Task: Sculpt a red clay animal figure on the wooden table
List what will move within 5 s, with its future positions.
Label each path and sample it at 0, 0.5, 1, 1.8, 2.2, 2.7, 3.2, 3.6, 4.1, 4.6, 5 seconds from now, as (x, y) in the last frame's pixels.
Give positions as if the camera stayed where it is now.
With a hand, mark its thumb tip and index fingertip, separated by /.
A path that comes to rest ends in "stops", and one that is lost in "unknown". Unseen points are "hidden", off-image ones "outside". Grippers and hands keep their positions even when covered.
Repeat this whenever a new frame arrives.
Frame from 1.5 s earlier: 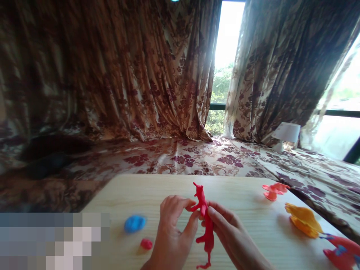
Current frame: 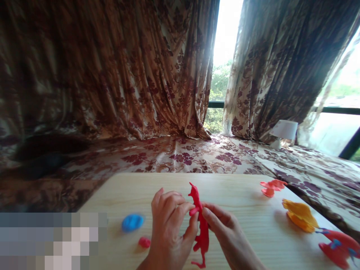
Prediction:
red clay animal figure: (202, 220) (201, 220) (207, 213) (209, 203) (212, 199) (212, 202) (211, 204) (213, 202) (214, 199) (212, 206) (211, 222)
left hand: (189, 212)/(195, 210) (188, 212)/(196, 210) (186, 215)/(195, 209) (195, 218)/(201, 218) (194, 216)/(198, 208) (190, 210)/(195, 206) (189, 210)/(195, 208) (190, 211)/(195, 207) (190, 209)/(195, 204) (193, 213)/(193, 213) (189, 212)/(193, 212)
right hand: (202, 209)/(193, 207) (201, 210)/(192, 207) (211, 199)/(202, 200) (211, 199)/(204, 191) (212, 200)/(211, 189) (208, 205)/(208, 194) (206, 207)/(207, 195) (208, 204)/(208, 196) (212, 201)/(210, 193) (210, 208)/(210, 201) (205, 224)/(206, 220)

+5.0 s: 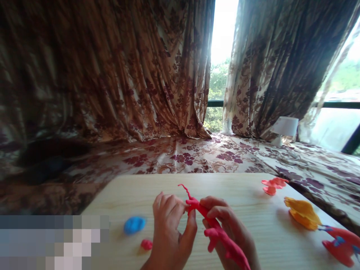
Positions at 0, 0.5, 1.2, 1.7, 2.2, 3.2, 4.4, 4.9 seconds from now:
red clay animal figure: (212, 223) (214, 211) (211, 204) (206, 214) (207, 216) (205, 217) (202, 221) (211, 211)
left hand: (190, 213)/(194, 213) (188, 210)/(194, 208) (194, 216)/(200, 214) (187, 207)/(190, 200) (189, 207)/(192, 199) (195, 213)/(200, 213) (194, 213)/(200, 215) (189, 211)/(193, 210)
right hand: (206, 225)/(207, 221) (208, 214)/(209, 208) (213, 200)/(207, 188) (206, 207)/(198, 203) (204, 212)/(196, 204) (205, 210)/(200, 214) (201, 214)/(193, 206) (211, 202)/(204, 197)

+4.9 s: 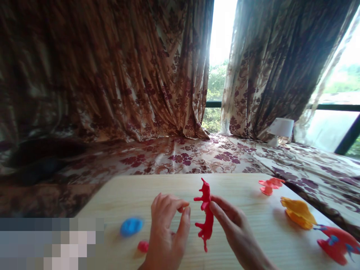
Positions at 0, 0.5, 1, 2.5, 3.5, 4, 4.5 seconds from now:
red clay animal figure: (208, 212) (206, 208) (196, 215) (188, 216) (188, 216) (188, 205) (189, 203)
left hand: (186, 212)/(190, 212) (182, 207)/(187, 201) (192, 218)/(197, 211) (172, 199)/(175, 198) (183, 213)/(185, 210) (181, 207)/(187, 203) (180, 206)/(187, 200)
right hand: (208, 203)/(201, 198) (207, 205)/(200, 199) (199, 218)/(192, 219) (218, 208)/(212, 209) (223, 209)/(212, 206) (226, 195)/(219, 192) (226, 204)/(223, 188)

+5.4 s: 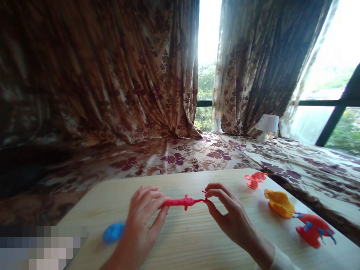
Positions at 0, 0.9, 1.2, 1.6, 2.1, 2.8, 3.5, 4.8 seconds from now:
red clay animal figure: (173, 202) (171, 218) (174, 218) (168, 221) (166, 221) stops
left hand: (164, 207)/(170, 200) (166, 218)/(169, 221) (184, 218)/(186, 213) (196, 215)/(198, 223) (194, 213)/(196, 220) (194, 214)/(195, 221) (196, 214)/(197, 217) (194, 212)/(194, 219)
right hand: (209, 201)/(205, 199) (203, 212)/(199, 218) (202, 214)/(199, 221) (201, 214)/(201, 223) (206, 219)/(198, 214) (200, 212)/(201, 222) (204, 211)/(201, 216) (199, 212)/(199, 218)

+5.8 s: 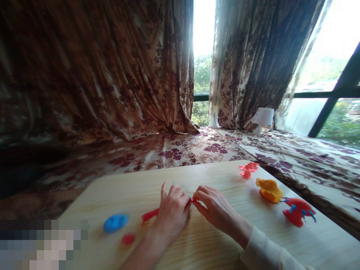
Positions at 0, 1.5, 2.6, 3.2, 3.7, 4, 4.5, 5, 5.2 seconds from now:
red clay animal figure: (162, 211) (162, 210) (161, 211) (161, 211) (162, 209) (161, 211) (161, 209) (168, 207) (167, 206)
left hand: (190, 201)/(192, 206) (189, 201)/(190, 206) (187, 201)/(189, 206) (187, 201)/(190, 206) (191, 201)/(193, 206) (190, 201)/(191, 207) (191, 204)/(193, 201) (162, 200)/(164, 196) (167, 208)/(170, 205)

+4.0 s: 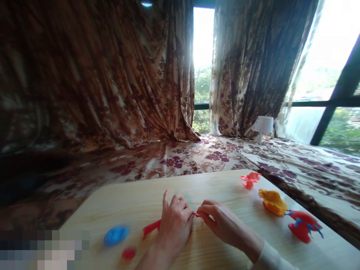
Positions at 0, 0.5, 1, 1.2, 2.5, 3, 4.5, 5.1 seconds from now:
red clay animal figure: (163, 223) (162, 220) (169, 218) (168, 218) (164, 226) stops
left hand: (192, 212)/(193, 219) (193, 216)/(194, 212) (164, 211)/(165, 206) (169, 220)/(171, 216) (195, 219)/(197, 219) (194, 216)/(196, 222) (192, 218)/(195, 219) (193, 215)/(192, 221)
right hand: (202, 212)/(199, 221) (201, 214)/(200, 221) (195, 213)/(192, 216) (196, 210)/(194, 217) (203, 221)/(196, 217) (202, 213)/(201, 223) (203, 213)/(202, 220) (204, 211)/(199, 216)

